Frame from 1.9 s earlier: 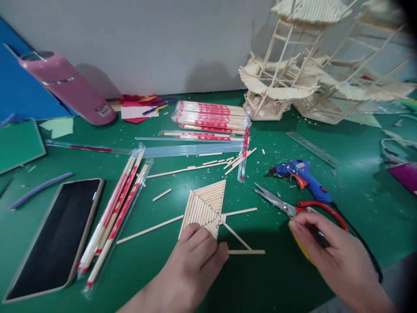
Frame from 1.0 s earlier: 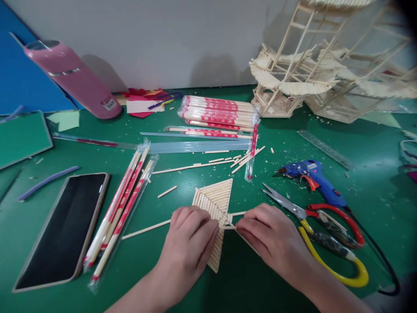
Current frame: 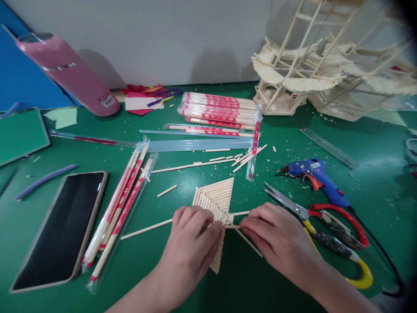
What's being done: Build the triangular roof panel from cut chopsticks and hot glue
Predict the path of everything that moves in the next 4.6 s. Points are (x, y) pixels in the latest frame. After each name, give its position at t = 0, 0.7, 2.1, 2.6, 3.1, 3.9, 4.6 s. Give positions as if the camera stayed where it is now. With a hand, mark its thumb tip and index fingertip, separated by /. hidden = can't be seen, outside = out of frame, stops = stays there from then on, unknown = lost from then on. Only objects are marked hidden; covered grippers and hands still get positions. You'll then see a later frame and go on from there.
cut wooden chopstick piece: (235, 226) (235, 226) (234, 225) (235, 229) (267, 256) (285, 289) (264, 308)
left hand: (214, 231)/(226, 226) (220, 240)/(230, 232) (220, 240)/(229, 232) (221, 235)/(230, 230) (271, 272)/(273, 240) (290, 286)/(279, 258) (275, 244)/(270, 243)
right hand: (248, 228)/(240, 227) (247, 225)/(239, 227) (243, 224)/(235, 225) (246, 231)/(241, 232) (274, 253)/(269, 268) (280, 268)/(268, 261) (271, 250)/(261, 240)

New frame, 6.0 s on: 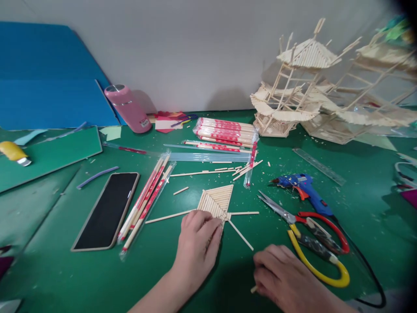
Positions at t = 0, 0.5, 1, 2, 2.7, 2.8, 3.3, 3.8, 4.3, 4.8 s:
cut wooden chopstick piece: (255, 289) (239, 224) (229, 223) stops
right hand: (261, 285)/(260, 287) (246, 227)/(239, 225) (235, 226)/(231, 228) (238, 224)/(231, 222) stops

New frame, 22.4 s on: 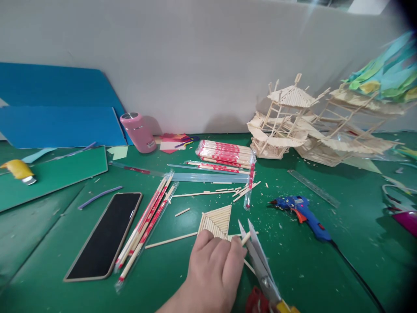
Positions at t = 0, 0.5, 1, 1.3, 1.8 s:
scissors with red and yellow handles: hidden hidden (287, 271) (300, 260) (286, 263)
cut wooden chopstick piece: (244, 241) (246, 246) (236, 236) hidden hidden
left hand: (237, 251)/(244, 244) (238, 263)/(245, 253) (232, 244)/(240, 242) (248, 232)/(252, 240) (253, 227)/(256, 223)

